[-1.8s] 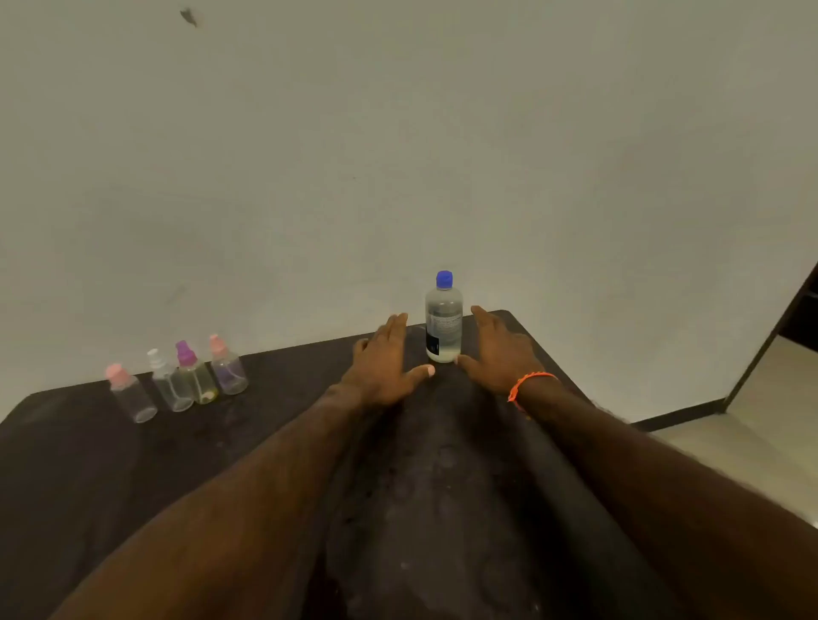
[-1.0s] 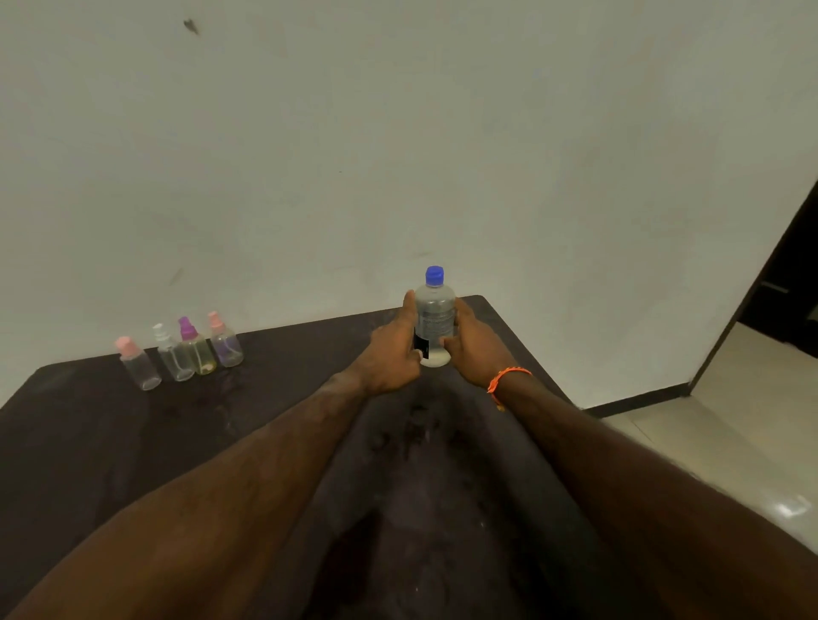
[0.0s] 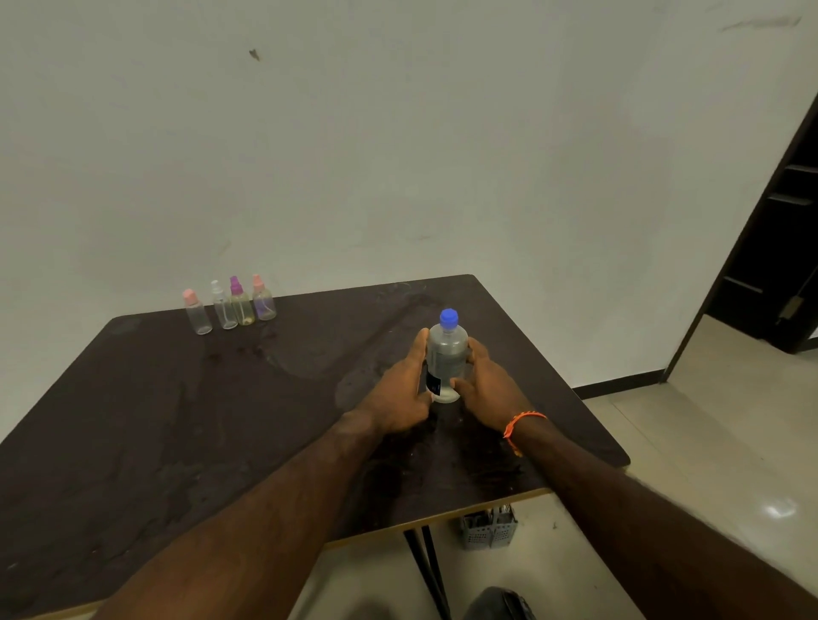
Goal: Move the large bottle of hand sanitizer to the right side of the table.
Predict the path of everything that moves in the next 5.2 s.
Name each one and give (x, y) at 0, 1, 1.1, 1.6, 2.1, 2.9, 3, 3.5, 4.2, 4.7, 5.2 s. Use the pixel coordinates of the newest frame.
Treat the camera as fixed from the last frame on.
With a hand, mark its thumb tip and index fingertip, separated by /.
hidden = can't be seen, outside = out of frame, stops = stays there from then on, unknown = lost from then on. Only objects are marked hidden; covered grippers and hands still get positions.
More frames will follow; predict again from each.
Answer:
small purple-tinted bottle: (263, 303) (263, 303) (263, 303) (263, 303) (260, 302) (257, 376) (256, 392) (262, 392) stops
pink spray cap with tube: (258, 283) (258, 283) (258, 283) (258, 283) (257, 283) (253, 350) (252, 365) stops
small yellow-tinted bottle: (243, 308) (243, 308) (243, 308) (243, 308) (242, 308) (234, 376) (233, 393) (233, 399) stops
purple spray cap with tube: (235, 285) (235, 285) (235, 285) (235, 285) (235, 286) (224, 348) (221, 365) stops
small clear spray bottle: (225, 312) (225, 312) (225, 312) (225, 312) (224, 311) (213, 386) (210, 405) (203, 411) stops
white spray cap with tube: (217, 289) (217, 289) (217, 289) (217, 289) (217, 289) (203, 359) (201, 376) (193, 383) stops
small clear bottle with wide pink cap: (197, 313) (197, 313) (197, 313) (197, 313) (203, 311) (192, 386) (187, 403) (177, 411) (170, 415) stops
left hand: (427, 404)/(421, 331) (257, 417)/(217, 352) (240, 415)/(197, 355) (231, 360)/(193, 311) (228, 318)/(215, 300) (218, 396)/(218, 382) (216, 414)/(215, 397) (208, 428)/(205, 397) (183, 413)/(121, 356) (360, 416)/(320, 336) (449, 386)/(405, 327)
right hand: (452, 383)/(461, 339) (292, 425)/(304, 353) (277, 419)/(290, 350) (266, 341)/(278, 298) (243, 318)/(256, 283) (238, 390)/(237, 366) (236, 407)/(235, 381) (242, 417)/(246, 371) (285, 395)/(289, 347) (387, 405)/(385, 379) (471, 360)/(475, 341)

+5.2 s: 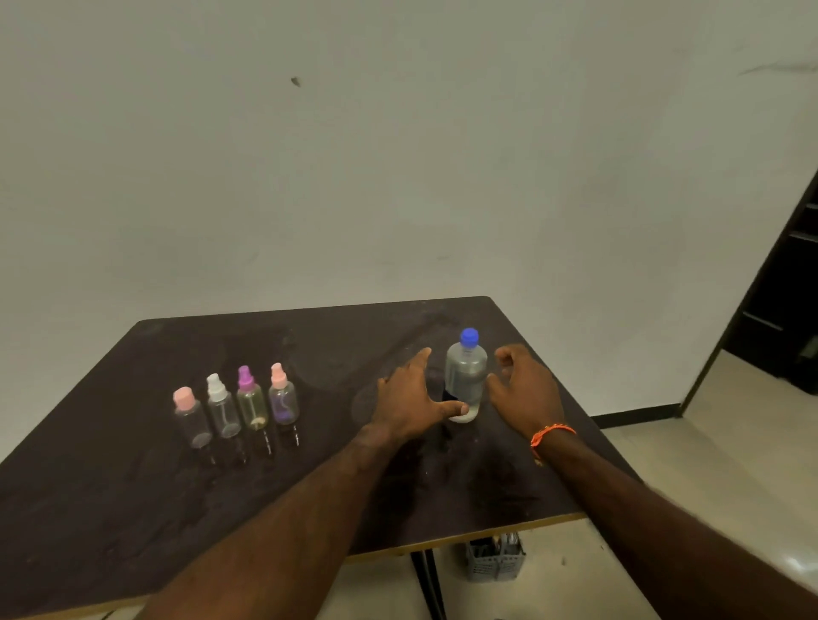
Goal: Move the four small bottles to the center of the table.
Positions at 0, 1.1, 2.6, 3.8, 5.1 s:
large clear sanitizer bottle: (464, 381) (464, 378) (462, 380) (464, 378) (466, 354)
blue screw cap: (469, 337) (470, 333) (468, 335) (501, 322) hidden
left hand: (466, 404)/(424, 344) (488, 381)/(466, 355) (483, 382)/(462, 353) (483, 383)/(465, 353) (480, 363)/(466, 334)
right hand: (490, 379)/(494, 361) (463, 338)/(469, 321) (468, 345)/(459, 323) (497, 328)/(497, 312) (464, 369)/(479, 336)

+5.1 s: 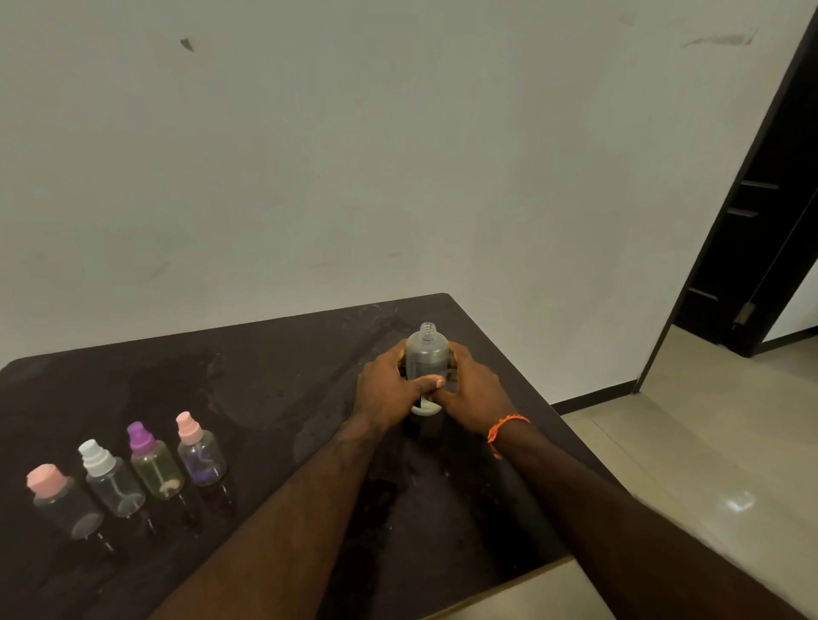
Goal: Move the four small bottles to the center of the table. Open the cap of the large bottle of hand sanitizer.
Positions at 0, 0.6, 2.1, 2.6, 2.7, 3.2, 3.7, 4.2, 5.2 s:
small purple-tinted bottle: (202, 459) (202, 459) (261, 504) (265, 517) (265, 521) (271, 507) (269, 506) (272, 507) (268, 512)
pink spray cap with tube: (188, 427) (188, 427) (256, 466) (257, 477) (257, 482) (254, 478) stops
left hand: (444, 380)/(426, 345) (400, 376)/(362, 331) (219, 514)/(236, 419) (282, 529)/(264, 475) (286, 533)/(266, 481) (283, 509)/(260, 479) (280, 505)/(259, 469) (284, 511)/(263, 479) (286, 504)/(266, 485)
right hand: (426, 388)/(440, 346) (444, 373)/(445, 351) (256, 514)/(272, 445) (269, 518)/(276, 487) (277, 513)/(277, 489) (249, 485)/(267, 469) (245, 481)/(257, 464) (260, 477)/(261, 466) (259, 478)/(260, 457)

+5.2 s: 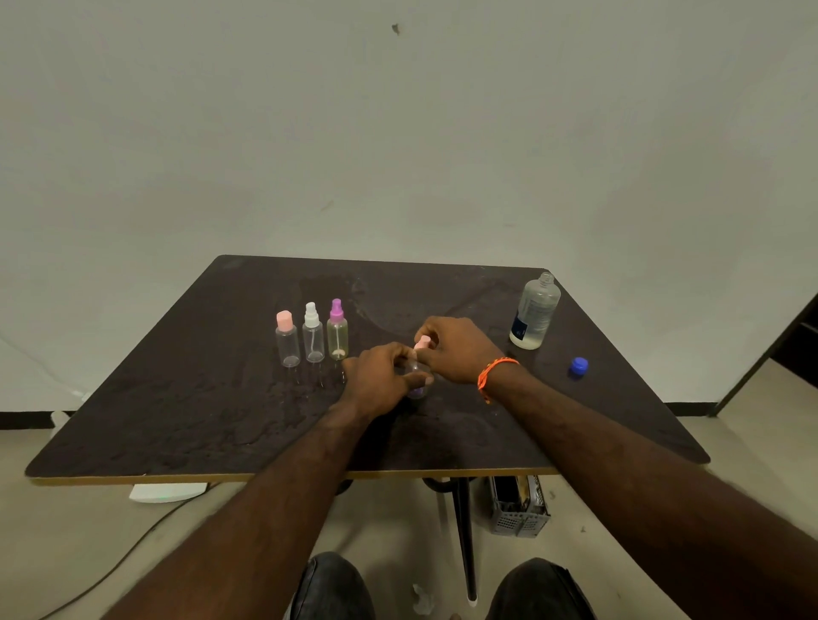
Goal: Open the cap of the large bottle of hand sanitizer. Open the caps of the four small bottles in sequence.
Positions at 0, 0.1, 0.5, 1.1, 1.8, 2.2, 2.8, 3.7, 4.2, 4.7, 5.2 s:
small purple-tinted bottle: (417, 376) (418, 375) (418, 374) (418, 374) (418, 374) (416, 374) (417, 375) (412, 330) (409, 323) stops
pink spray cap with tube: (422, 343) (425, 334) (437, 330) (547, 360) (553, 380) (549, 378) (553, 380) stops
left hand: (430, 374)/(415, 360) (430, 374)/(415, 358) (429, 376)/(414, 358) (433, 375)/(415, 357) (431, 376)/(412, 356) (429, 377)/(411, 355) (427, 378)/(412, 356) (420, 334)/(406, 326) (420, 330)/(389, 290) (354, 308)/(332, 282) (355, 310)/(347, 312)
right hand: (422, 348)/(419, 337) (428, 336)/(420, 331) (433, 333)/(439, 325) (545, 356)/(552, 361) (536, 375)/(560, 380) (542, 375)/(560, 377) (537, 373)/(564, 373) (431, 345)/(420, 327) (434, 339)/(432, 315) (407, 343)/(398, 324) (357, 337)/(361, 318)

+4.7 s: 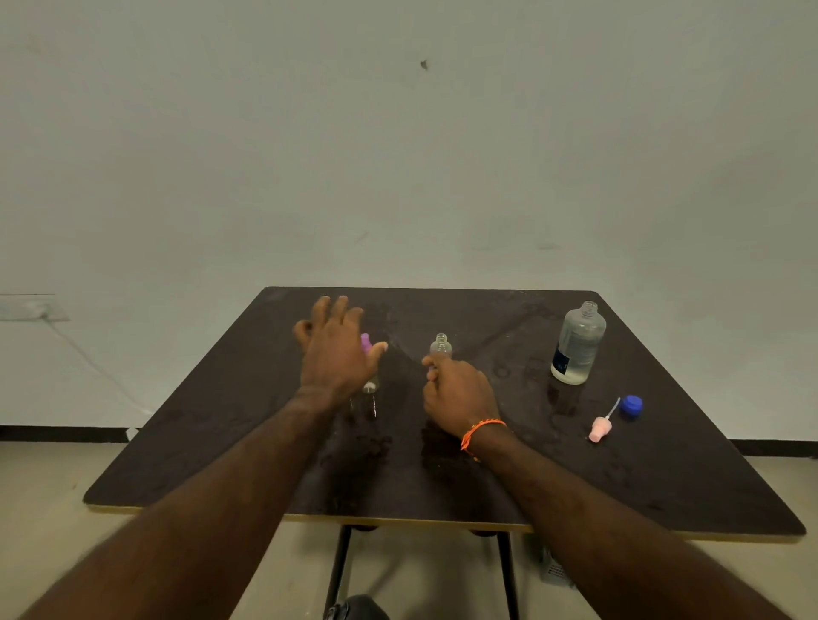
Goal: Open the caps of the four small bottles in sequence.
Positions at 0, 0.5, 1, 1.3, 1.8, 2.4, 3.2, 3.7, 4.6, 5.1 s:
small yellow-tinted bottle: (369, 377) (377, 378) (446, 421) (452, 424) (454, 419) (455, 419) (456, 416) (455, 414) (457, 415) (436, 405)
purple spray cap with tube: (366, 343) (374, 343) (445, 387) (454, 391) (460, 383) (459, 384) (504, 354) hidden hidden (564, 416)
left hand: (381, 344)/(360, 318) (383, 346)/(375, 347) (444, 425)/(445, 391) (454, 432)/(451, 397) (466, 417)/(452, 397) (464, 415)/(453, 403) (462, 413)/(453, 394) (462, 414)/(454, 395) (461, 418)/(456, 403) (443, 410)/(430, 404)
right hand: (434, 381)/(426, 361) (384, 374)/(389, 353) (441, 417)/(452, 401) (449, 414)/(456, 412) (452, 390)/(463, 399) (452, 392)/(459, 390) (496, 358)/(495, 349) (554, 406)/(573, 401) (523, 409)/(547, 399) (470, 416)/(473, 405)

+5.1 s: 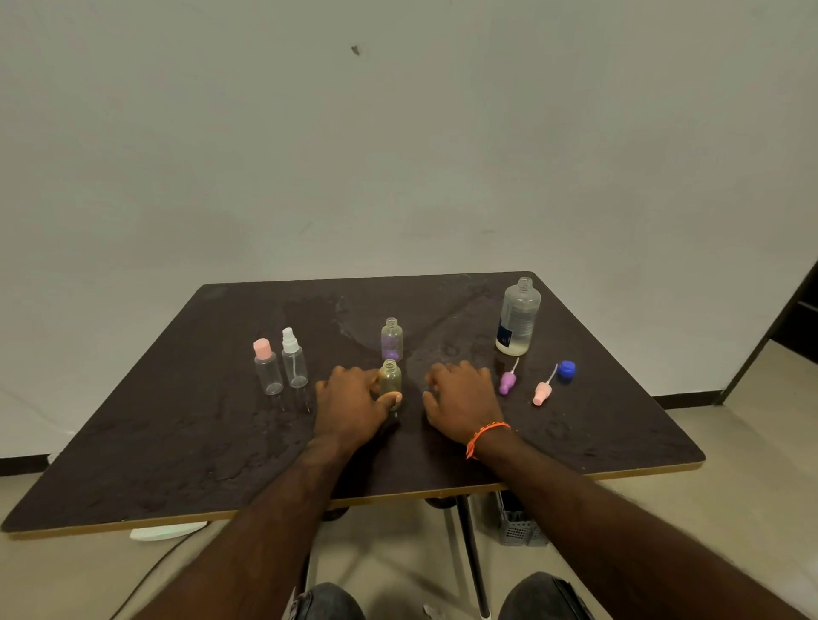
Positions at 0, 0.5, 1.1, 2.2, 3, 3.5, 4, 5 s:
small yellow-tinted bottle: (390, 386) (364, 348) (358, 343) stops
small clear spray bottle: (295, 368) (295, 368) (295, 368) (348, 384) (403, 404) stops
white spray cap with tube: (289, 340) (289, 340) (289, 340) (342, 351) (403, 371) (401, 371) (401, 372) (410, 345)
left hand: (397, 389)/(384, 386) (366, 353)/(356, 362) (357, 346)/(348, 324) (344, 356)/(344, 346) (409, 399)/(407, 379) (409, 397)/(403, 373) (407, 397)/(403, 381) (405, 399)/(402, 391)
right hand: (423, 392)/(426, 382) (391, 384)/(375, 363) (388, 368)/(373, 341) (346, 378)/(347, 360) (396, 378)/(411, 386) (402, 377)/(401, 368) (406, 376)/(395, 355) (411, 348)/(408, 337)

